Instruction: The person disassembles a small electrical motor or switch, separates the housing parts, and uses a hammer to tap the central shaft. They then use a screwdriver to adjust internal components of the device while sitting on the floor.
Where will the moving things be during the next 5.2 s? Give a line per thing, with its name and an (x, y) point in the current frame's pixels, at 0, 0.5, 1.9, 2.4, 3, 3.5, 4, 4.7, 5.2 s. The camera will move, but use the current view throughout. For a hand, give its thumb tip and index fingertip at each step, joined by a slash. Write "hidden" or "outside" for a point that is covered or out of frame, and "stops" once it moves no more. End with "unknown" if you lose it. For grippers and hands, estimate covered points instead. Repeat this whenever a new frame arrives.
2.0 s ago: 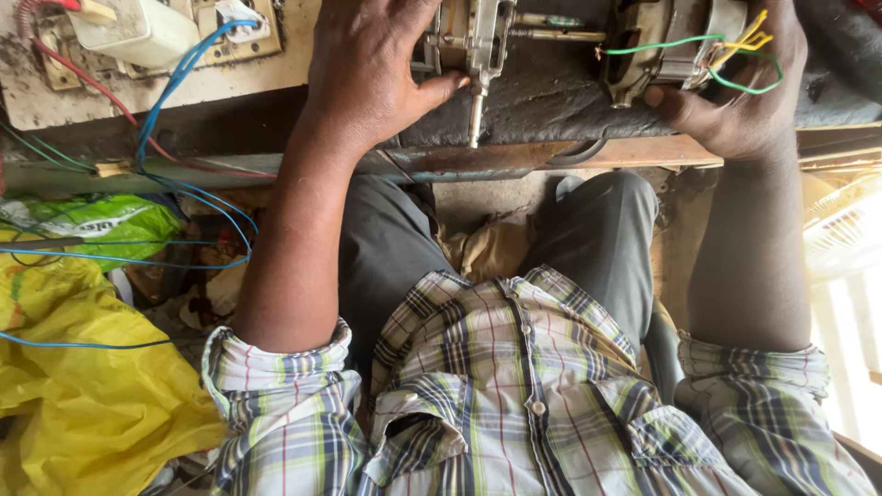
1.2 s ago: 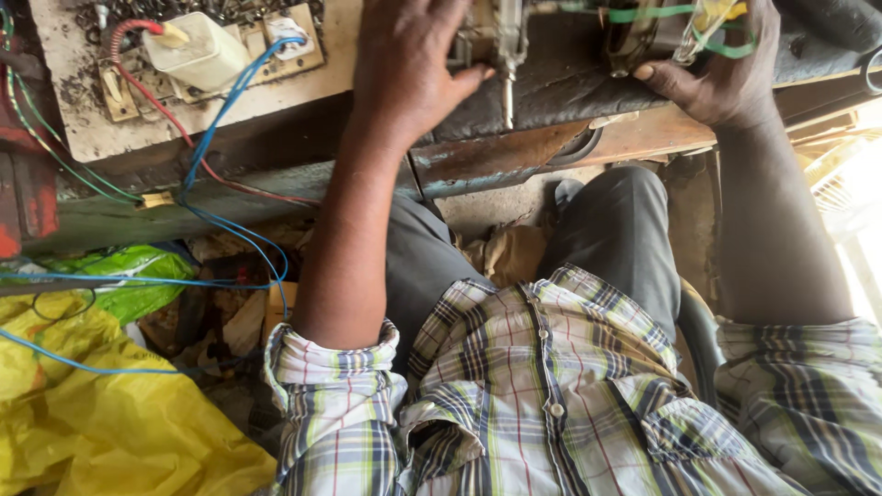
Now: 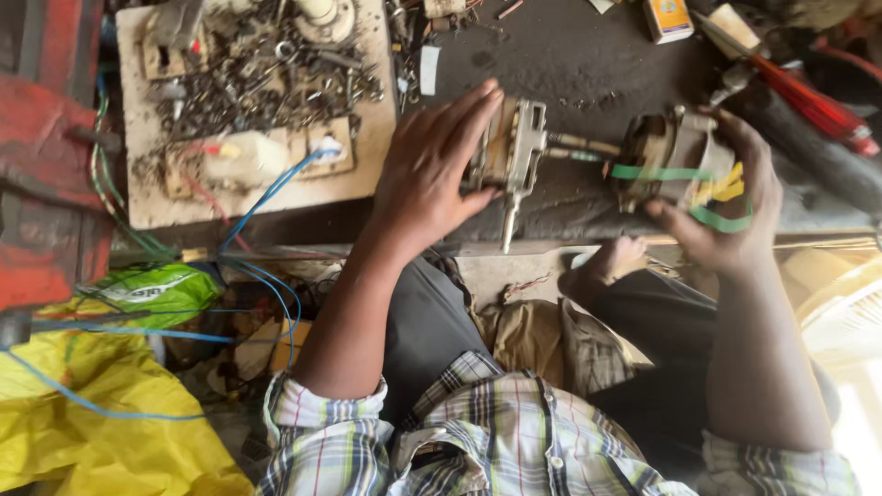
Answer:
bare metal motor with green-tipped shaft: (510, 146) (502, 138) (515, 127) (510, 126) (505, 125) (512, 126) (510, 127) (501, 128) (502, 117)
left hand: (499, 196)/(488, 88) (487, 205)/(487, 87) (499, 189)/(512, 68) (493, 189)/(511, 68) (492, 187)/(503, 64) (495, 187)/(513, 68) (493, 187)/(512, 71) (489, 182)/(492, 73) (501, 172)/(479, 60)
right hand: (649, 203)/(733, 121) (668, 209)/(729, 113) (671, 202)/(723, 106) (671, 203)/(731, 114) (661, 198)/(728, 114) (657, 197)/(724, 114) (658, 199)/(729, 117) (663, 196)/(730, 112) (661, 203)/(732, 112)

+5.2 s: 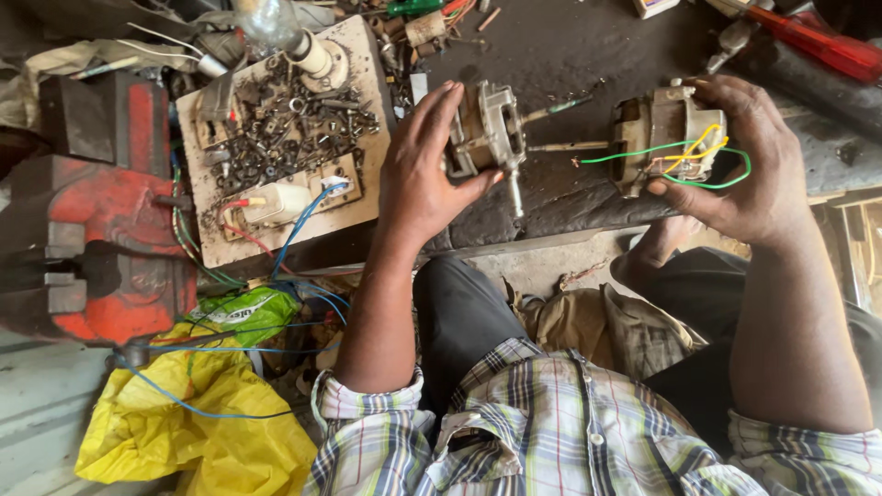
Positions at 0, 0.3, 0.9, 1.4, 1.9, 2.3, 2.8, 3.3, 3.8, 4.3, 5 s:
left hand: (497, 179)/(451, 85) (498, 158)/(440, 79) (493, 159)/(441, 81) (492, 162)/(441, 83) (500, 180)/(440, 79) (503, 180)/(449, 85) stops

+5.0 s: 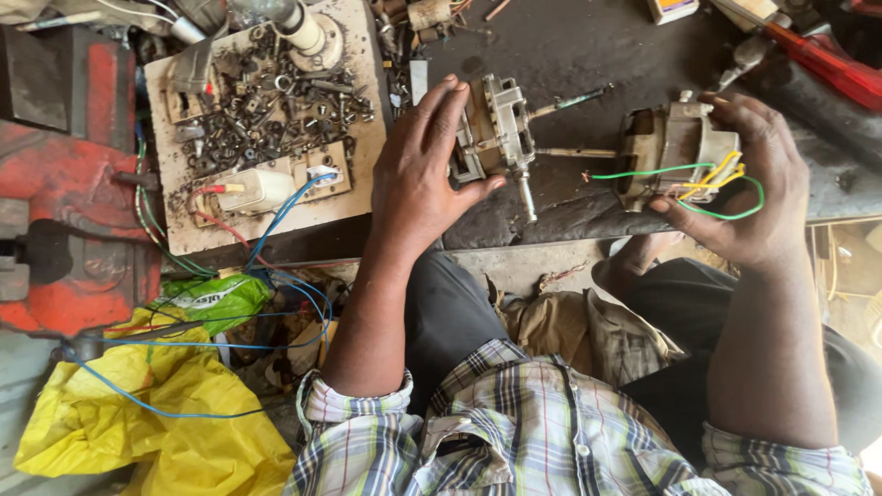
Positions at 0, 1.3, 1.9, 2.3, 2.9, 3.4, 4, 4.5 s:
left hand: (503, 188)/(455, 85) (495, 190)/(475, 91) stops

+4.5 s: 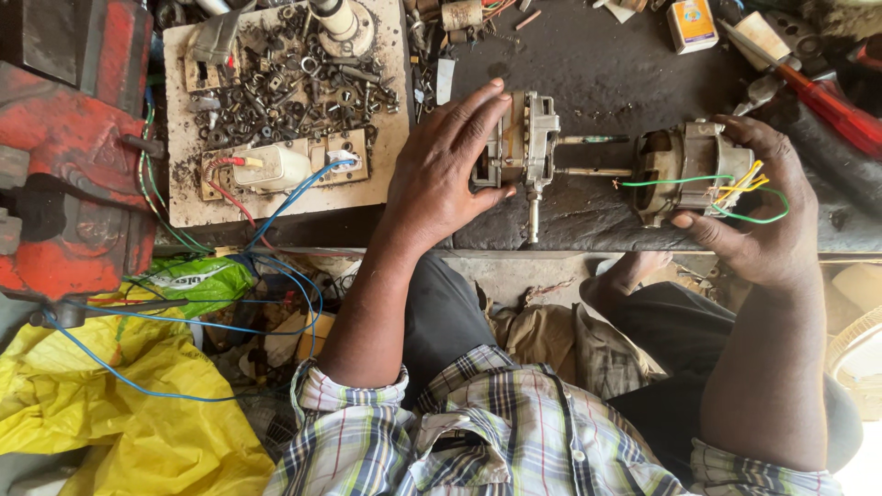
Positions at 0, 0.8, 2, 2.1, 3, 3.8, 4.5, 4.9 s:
bare metal motor with green-tipped shaft: (521, 141) (523, 139) (517, 135) (521, 140) (525, 151) (520, 139) (617, 200) (612, 198)
motor with green and yellow wires: (689, 174) (695, 174) (734, 125) (730, 126) (667, 4) (679, 41) stops
hammer with dark handle: (830, 154) (830, 154) (830, 154) (830, 154) (830, 154) (844, 190) (753, 299) (785, 302)
left hand: (507, 197)/(503, 95) (508, 192)/(503, 94) (512, 189)/(489, 87) (510, 200)/(502, 95) (503, 193)/(511, 110) (513, 181)/(505, 93) (599, 249)/(605, 173) (596, 250)/(599, 178)
right hand: (672, 222)/(734, 127) (673, 220)/(741, 130) (764, 149)/(858, 110) (751, 150)/(844, 111) (639, 70)/outside (819, 179)/(811, 145) (683, 346)/(717, 295) (709, 352)/(763, 313)

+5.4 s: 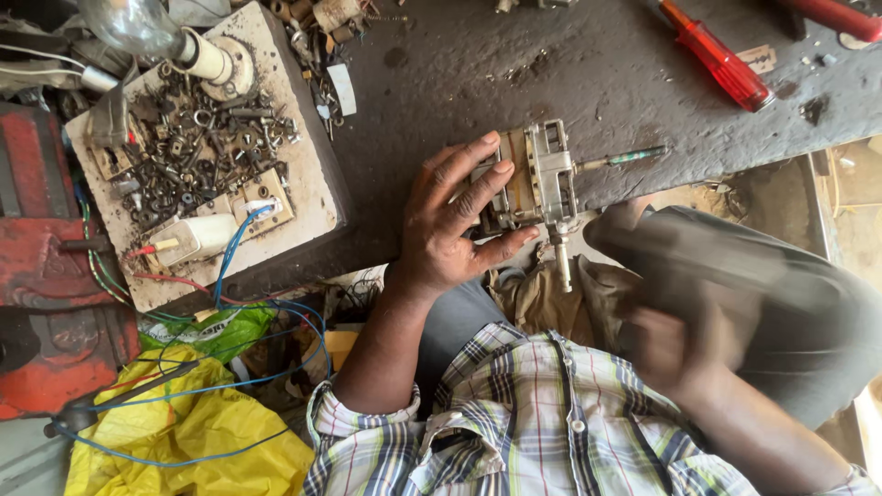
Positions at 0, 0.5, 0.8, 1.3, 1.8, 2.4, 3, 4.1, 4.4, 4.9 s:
hammer with dark handle: (686, 289) (728, 268) (634, 255) (636, 269) (666, 254) (728, 227) (727, 241) (711, 379) (699, 484) outside
right hand: (674, 318)/(705, 260) (722, 301)/(733, 254) (629, 294)/(636, 221) (643, 308)/(633, 252) (657, 283)/(665, 221) (689, 274)/(708, 204) (675, 285)/(703, 217) (498, 480)/(424, 383) outside/(758, 324) (815, 494)/outside

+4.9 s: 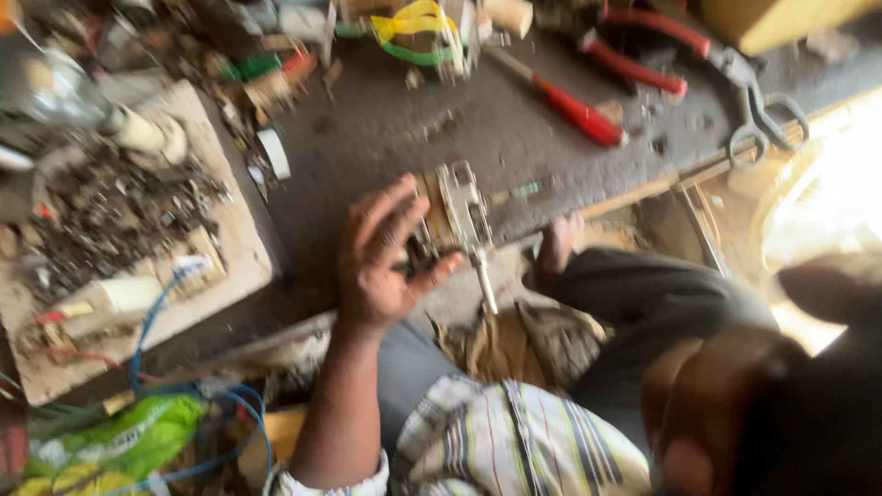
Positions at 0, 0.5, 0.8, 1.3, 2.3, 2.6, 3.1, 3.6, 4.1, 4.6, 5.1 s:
hammer with dark handle: (820, 413) (732, 202) (577, 195) (262, 269) (631, 144) (622, 247) (601, 288) (552, 282) (585, 285) (638, 297) (559, 221)
left hand: (459, 258)/(420, 197) (458, 264)/(419, 204) (460, 265)/(421, 204) (464, 269)/(426, 211) (466, 275)/(423, 207) (459, 266)/(421, 199) (454, 254)/(415, 195) (460, 260)/(421, 197) (461, 256)/(421, 199) (451, 255)/(415, 201) (458, 264)/(415, 211)
right hand: (698, 417)/(753, 266) (590, 378)/(631, 214) (558, 371)/(596, 214) (464, 373)/(474, 203) (603, 252)/(608, 150) (623, 283)/(615, 254) (603, 317)/(597, 258) (564, 308)/(565, 251) (583, 311)/(581, 258) (636, 322)/(636, 280) (561, 250)/(570, 179)

